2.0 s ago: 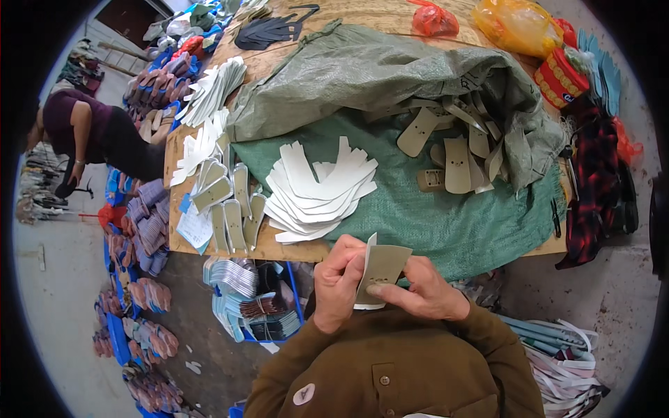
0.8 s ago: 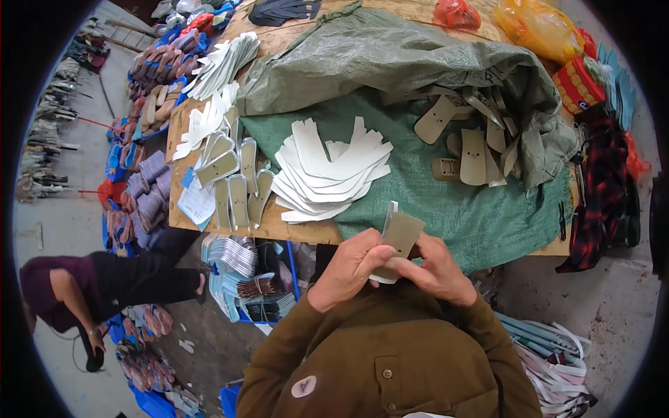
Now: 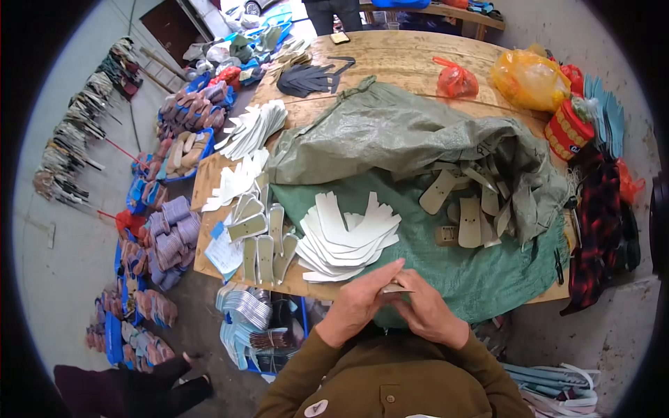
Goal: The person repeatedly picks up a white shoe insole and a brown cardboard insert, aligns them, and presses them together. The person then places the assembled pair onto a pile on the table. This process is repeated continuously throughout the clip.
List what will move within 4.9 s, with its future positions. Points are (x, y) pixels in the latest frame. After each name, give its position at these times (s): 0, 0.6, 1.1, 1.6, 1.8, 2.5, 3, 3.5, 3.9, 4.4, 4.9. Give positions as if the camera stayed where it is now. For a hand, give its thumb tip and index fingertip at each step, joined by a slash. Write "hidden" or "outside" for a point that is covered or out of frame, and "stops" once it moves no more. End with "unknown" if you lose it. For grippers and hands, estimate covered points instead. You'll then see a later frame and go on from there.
brown cardboard insert: (395, 288) (391, 306) (399, 293) (402, 288) (401, 292) (395, 306) (393, 302) (381, 291) (386, 325) (401, 298) (397, 289)
white U-shaped insole piece: (389, 292) (393, 284) (396, 279) (402, 282) (402, 319) (399, 330) (415, 320) (415, 307) (419, 319) (407, 269) (408, 262)
left hand: (393, 294)/(400, 265) (386, 302)/(386, 294) (391, 290)/(392, 280) (390, 290)/(389, 279) (405, 297)/(407, 288) (384, 270)/(390, 282) (384, 280)/(390, 284) (375, 277)/(384, 271) (388, 323)/(387, 334) (397, 299)/(402, 307) (384, 286)/(401, 298)
right hand: (398, 301)/(392, 272) (404, 284)/(399, 277) (415, 280)/(407, 274) (456, 274)/(440, 262) (418, 282)/(411, 286) (400, 282)/(402, 293) (404, 287)/(400, 270) (406, 274)/(408, 271) (399, 304)/(398, 300) (410, 256)/(399, 265) (425, 260)/(394, 242)

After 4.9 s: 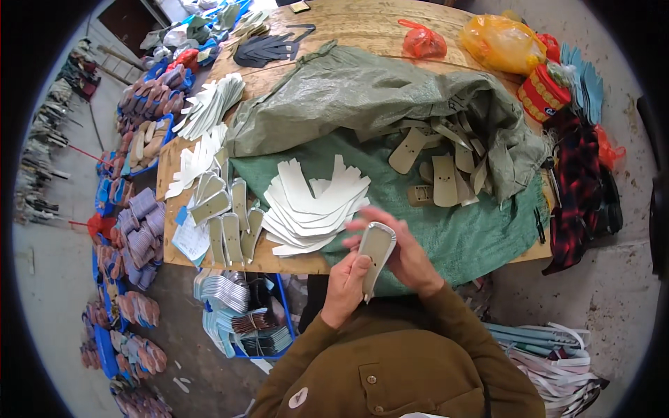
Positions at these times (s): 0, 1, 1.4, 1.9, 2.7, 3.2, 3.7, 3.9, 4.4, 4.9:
brown cardboard insert: (373, 256) (356, 263) (327, 252) (223, 201) stops
white U-shaped insole piece: (382, 226) (359, 232) (330, 229) (233, 179) stops
brown cardboard insert: (444, 181) (444, 181) (444, 181) (444, 181) (444, 181) (444, 181) (444, 181) (444, 181) (448, 196) (459, 204)
white U-shaped insole piece: (317, 206) (317, 206) (317, 206) (317, 206) (322, 215) (327, 211) (341, 238) (362, 234) (344, 246) (345, 241)
left hand: (359, 254)/(378, 265) (339, 262)/(366, 275) (323, 268)/(334, 264) (256, 231)/(238, 217) (322, 233)/(311, 216) (325, 231)/(312, 213) (340, 245)/(359, 241) (353, 235)/(369, 232) (321, 239)/(340, 230) (320, 235)/(342, 220)
right hand: (401, 221)/(365, 205) (353, 255)/(350, 232) (346, 242)/(334, 220) (332, 208)/(333, 204) (335, 216)/(338, 211) (337, 213)/(339, 210) (367, 258)/(362, 243) (442, 192)/(459, 174) (455, 214)/(468, 186) (454, 220)/(457, 210)

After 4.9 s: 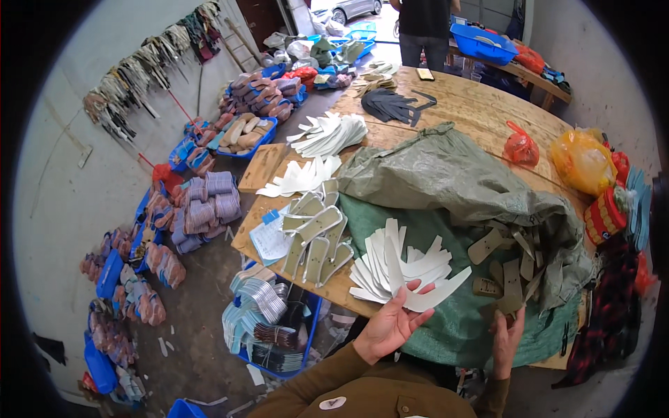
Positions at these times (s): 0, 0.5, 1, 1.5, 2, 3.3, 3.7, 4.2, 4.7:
brown cardboard insert: (509, 302) (501, 306) (451, 309) (450, 311) (453, 315) (447, 319) (432, 323) (445, 316) (442, 314)
white U-shaped insole piece: (415, 301) (423, 304) (423, 312) (424, 312) (428, 312) (429, 318) (415, 339) (422, 335) (451, 310)
left hand: (398, 289)/(419, 284) (408, 288)/(430, 284) (415, 300)/(436, 295) (417, 301)/(439, 297) (422, 301)/(443, 298) (432, 313)/(443, 304) (437, 305)/(440, 308) (430, 308)/(429, 318) (443, 328)/(452, 310)
right hand: (500, 314)/(506, 306) (494, 313)/(502, 302) (447, 319)/(455, 302) (447, 320)/(455, 302) (448, 323)/(458, 308) (440, 331)/(447, 312) (426, 336)/(433, 314) (442, 328)/(448, 312) (439, 328)/(444, 316)

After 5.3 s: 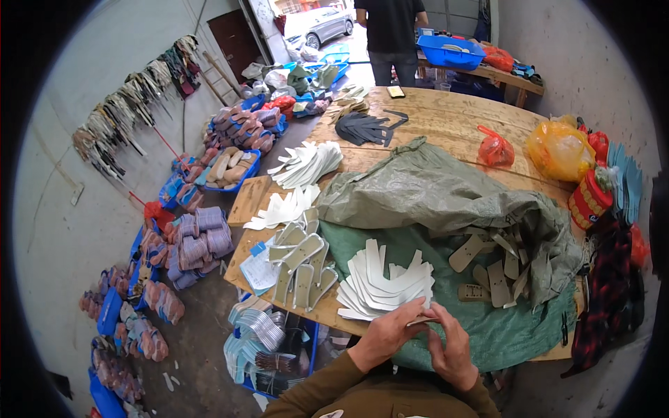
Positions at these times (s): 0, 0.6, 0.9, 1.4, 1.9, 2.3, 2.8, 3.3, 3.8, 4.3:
brown cardboard insert: (421, 320) (411, 333) (411, 328) (415, 327) (411, 323) (413, 344) (406, 334) (419, 360) (421, 342) (427, 345)
white U-shaped insole piece: (423, 317) (417, 311) (416, 308) (417, 314) (409, 347) (409, 370) (407, 358) (444, 373) (450, 350) (451, 342)
left hand: (424, 332)/(427, 305) (409, 329)/(412, 322) (408, 324)/(408, 317) (407, 325)/(409, 317) (414, 325)/(420, 319) (420, 345)/(425, 340) (396, 301)/(405, 310) (410, 352)/(403, 355) (409, 333)/(407, 337) (426, 344)/(425, 351)
right hand: (433, 333)/(436, 306) (430, 316)/(425, 313) (425, 314)/(420, 311) (436, 317)/(422, 316) (438, 313)/(425, 313) (430, 313)/(428, 325) (406, 328)/(413, 333) (427, 352)/(423, 341) (435, 321)/(439, 326) (438, 317)/(433, 323)

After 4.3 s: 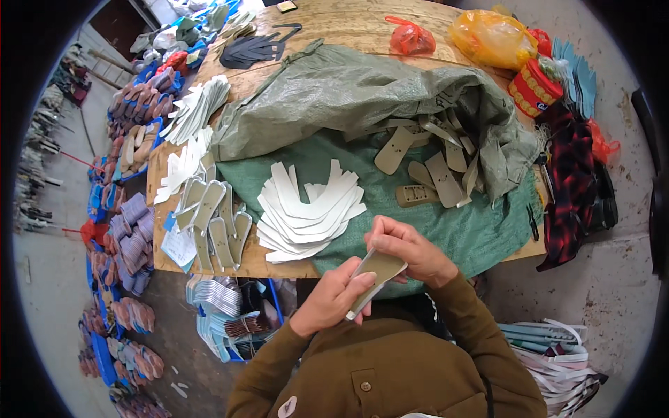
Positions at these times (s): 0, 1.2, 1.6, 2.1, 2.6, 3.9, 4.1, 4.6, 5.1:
brown cardboard insert: (374, 276) (356, 263) (345, 271) (201, 218) (209, 215) stops
white U-shaped insole piece: (402, 268) (362, 232) (347, 241) (196, 197) (200, 192) stops
brown cardboard insert: (444, 180) (444, 180) (444, 180) (444, 180) (444, 180) (455, 181) (463, 168) (376, 232) (375, 236)
white U-shaped insole piece: (310, 211) (310, 211) (310, 211) (310, 211) (315, 217) (340, 239) (333, 240) (344, 248) (343, 250)
left hand: (372, 275)/(374, 283) (357, 267)/(374, 269) (332, 264)/(361, 279) (213, 224)/(193, 211) (330, 242)/(300, 217) (314, 231)/(337, 216) (306, 233)/(326, 214) (328, 238)/(351, 222) (331, 239)/(352, 224)
right hand: (375, 239)/(373, 247) (355, 242)/(351, 244) (351, 253)/(340, 240) (320, 219)/(318, 206) (321, 213)/(324, 210) (470, 187)/(467, 177) (479, 189)/(470, 186) (371, 249)/(370, 223) (369, 250)/(367, 227)

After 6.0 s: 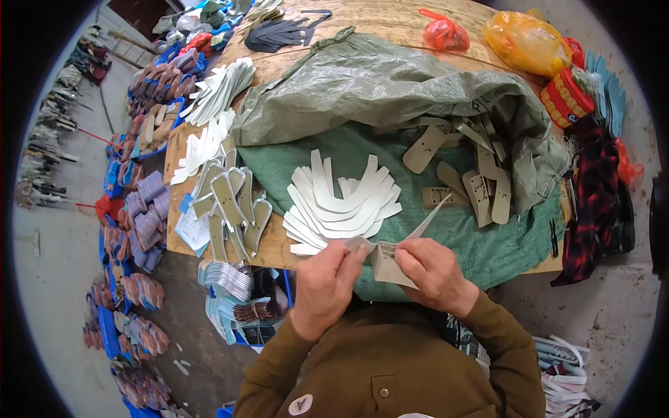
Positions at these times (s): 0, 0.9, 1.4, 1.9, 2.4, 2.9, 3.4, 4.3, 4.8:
brown cardboard insert: (391, 265) (377, 259) (374, 252) (370, 246) (361, 232) (322, 176) (347, 243) (367, 251) (375, 247)
white U-shaped insole piece: (371, 246) (366, 249) (365, 247) (357, 262) (352, 241) (316, 204) (338, 287) (363, 288) (361, 248)
left hand: (361, 252)/(355, 253) (355, 252)/(364, 244) (355, 246)/(358, 237) (350, 228)/(358, 220) (336, 206)/(342, 208) (287, 149)/(301, 150) (326, 221)/(345, 226) (360, 245)/(376, 244) (380, 258)/(383, 244)
right hand: (403, 267)/(399, 258) (386, 270)/(390, 261) (383, 263)/(390, 258) (376, 259)/(385, 242) (370, 242)/(374, 232) (333, 192)/(332, 162) (352, 264)/(343, 226) (376, 268)/(370, 240) (385, 270)/(386, 250)

